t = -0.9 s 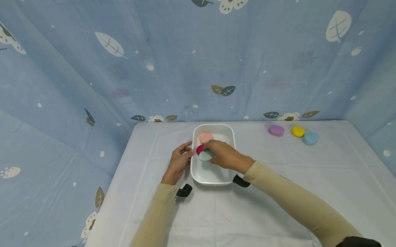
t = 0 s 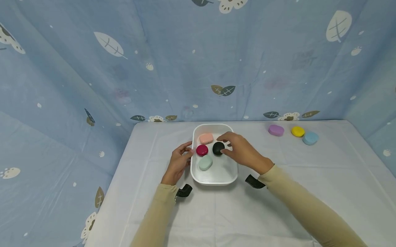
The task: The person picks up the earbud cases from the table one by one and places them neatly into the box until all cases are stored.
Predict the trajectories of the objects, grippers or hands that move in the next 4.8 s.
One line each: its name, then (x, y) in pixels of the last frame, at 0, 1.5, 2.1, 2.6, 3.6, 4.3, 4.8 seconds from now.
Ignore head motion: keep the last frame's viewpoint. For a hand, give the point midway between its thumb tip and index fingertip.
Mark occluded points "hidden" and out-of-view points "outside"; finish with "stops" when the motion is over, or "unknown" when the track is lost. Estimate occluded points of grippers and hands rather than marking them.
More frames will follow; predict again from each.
purple earbud case: (276, 130) (276, 130) (276, 130) (276, 129) (274, 132) (260, 134) (248, 137)
right hand: (219, 147) (281, 132) (280, 131) (279, 130) (274, 132) (261, 134) (247, 138)

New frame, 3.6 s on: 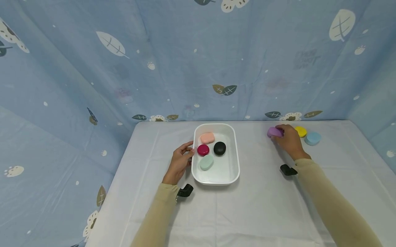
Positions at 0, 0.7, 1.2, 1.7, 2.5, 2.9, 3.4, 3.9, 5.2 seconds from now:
purple earbud case: (275, 132) (262, 133) (249, 137) (238, 141) (224, 155) (223, 162) (222, 165) stops
right hand: (276, 132) (262, 134) (248, 138) (237, 143) (222, 158) (221, 165) (221, 168) (221, 169) (287, 147)

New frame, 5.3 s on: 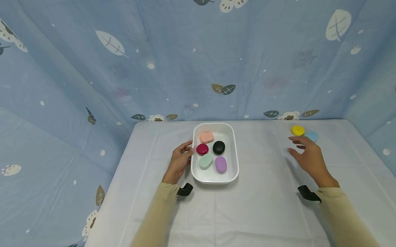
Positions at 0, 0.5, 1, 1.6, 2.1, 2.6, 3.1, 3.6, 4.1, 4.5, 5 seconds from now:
light blue earbud case: (311, 137) (311, 137) (311, 137) (309, 137) (310, 137) (310, 137) (310, 138) (308, 139) (301, 138) (287, 137) (260, 141)
right hand: (291, 145) (312, 141) (315, 140) (311, 139) (311, 137) (313, 137) (312, 138) (313, 139) (302, 137) (288, 136) (259, 141)

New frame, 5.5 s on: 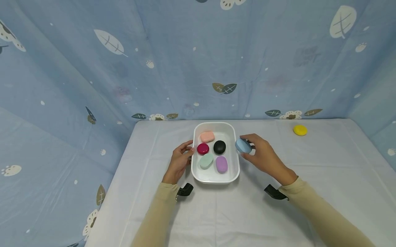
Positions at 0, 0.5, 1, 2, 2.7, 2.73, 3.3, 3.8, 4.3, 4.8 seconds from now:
light blue earbud case: (243, 146) (230, 153) (221, 160) (210, 173) stops
right hand: (242, 147) (228, 155) (218, 162) (208, 174) (249, 146) (252, 145) (289, 137) (304, 134) (308, 131) (303, 131)

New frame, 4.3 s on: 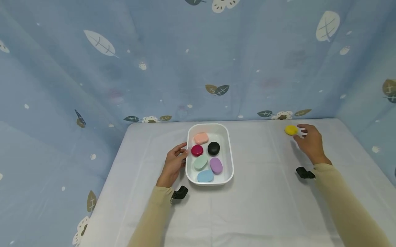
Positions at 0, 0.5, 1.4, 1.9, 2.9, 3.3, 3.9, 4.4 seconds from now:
yellow earbud case: (291, 130) (291, 130) (288, 131) (273, 133) (236, 148) (227, 153) (221, 164) (221, 169)
right hand: (299, 131) (294, 130) (289, 131) (273, 134) (235, 150) (226, 156) (219, 168) (220, 173)

